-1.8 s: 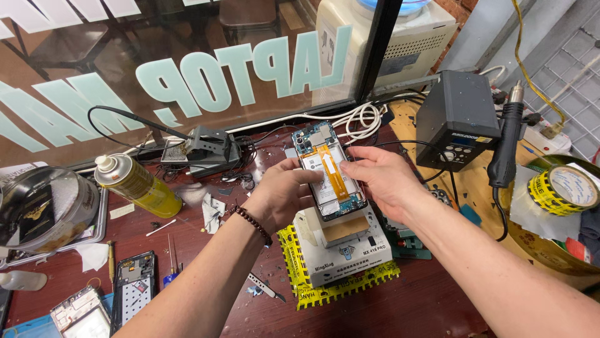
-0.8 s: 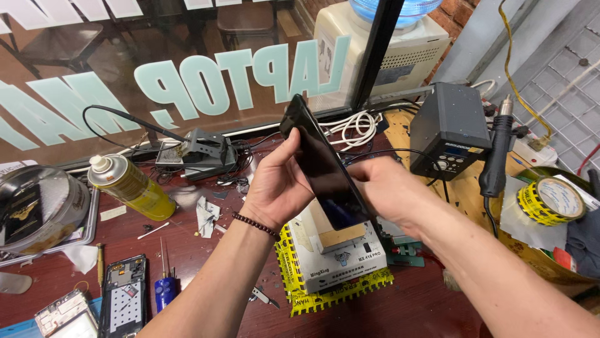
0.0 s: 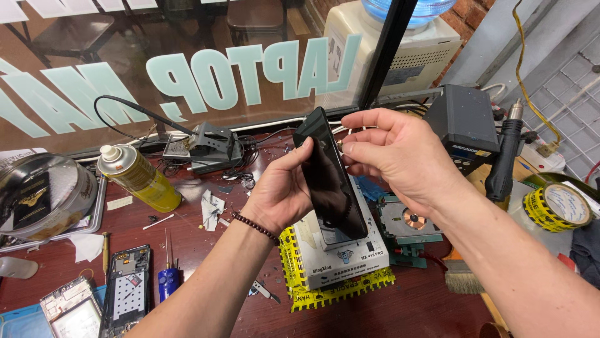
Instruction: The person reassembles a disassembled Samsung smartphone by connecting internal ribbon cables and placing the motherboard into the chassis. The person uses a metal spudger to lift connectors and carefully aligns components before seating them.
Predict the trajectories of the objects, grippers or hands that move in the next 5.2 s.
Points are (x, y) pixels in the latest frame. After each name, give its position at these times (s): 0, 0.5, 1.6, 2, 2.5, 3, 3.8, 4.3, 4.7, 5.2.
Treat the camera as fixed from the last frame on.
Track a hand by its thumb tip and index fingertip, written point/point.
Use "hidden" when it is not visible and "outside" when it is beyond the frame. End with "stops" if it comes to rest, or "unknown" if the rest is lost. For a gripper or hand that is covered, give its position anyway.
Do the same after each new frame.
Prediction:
right hand: (347, 146)/(342, 123) (352, 144)/(351, 118) (352, 143)/(350, 123) (353, 145)/(354, 129) (358, 145)/(358, 126) (358, 143)/(357, 126) (356, 140)/(356, 126) (352, 147)/(352, 134) stops

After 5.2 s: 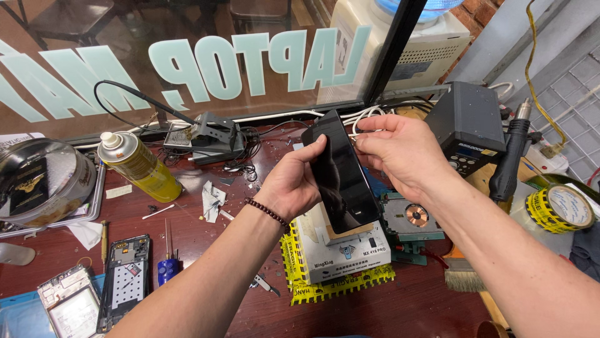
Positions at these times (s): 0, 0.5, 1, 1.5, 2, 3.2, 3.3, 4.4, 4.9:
left hand: (321, 136)/(336, 139) (321, 135)/(339, 139) (322, 135)/(338, 139) (321, 136)/(336, 138) (313, 130)/(331, 132) (307, 148)/(310, 152) (309, 151)/(309, 154) (325, 187)/(299, 149) (326, 187)/(301, 148)
right hand: (359, 141)/(358, 127) (360, 140)/(358, 127) (360, 141)/(358, 127) (360, 141)/(357, 127) (363, 134)/(362, 121) (348, 187)/(352, 178) (347, 190)/(354, 179) (328, 165)/(318, 139) (325, 162)/(312, 139)

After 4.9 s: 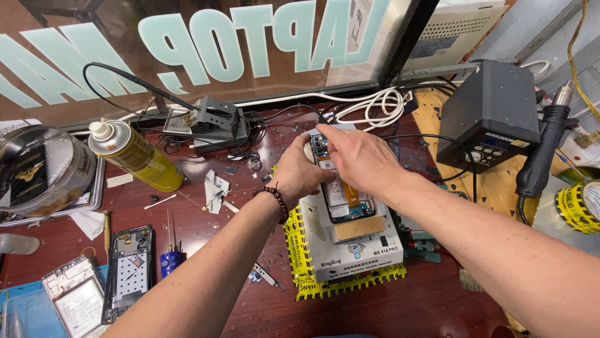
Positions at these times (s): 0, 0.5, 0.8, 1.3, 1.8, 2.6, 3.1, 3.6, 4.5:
left hand: (335, 177)/(309, 135) (332, 176)/(307, 135) (322, 163)/(312, 158) (320, 164)/(316, 166) (319, 164)/(315, 167) (320, 164)/(315, 167) (250, 180)/(248, 182) (147, 268)/(147, 264) (284, 197)/(278, 197)
right hand: (334, 151)/(321, 125) (339, 150)/(326, 122) (333, 150)/(320, 123) (328, 152)/(313, 128) (326, 152)/(310, 132) (329, 151)/(306, 134) (304, 144)/(293, 125) (274, 172)/(264, 158) (371, 183)/(365, 180)

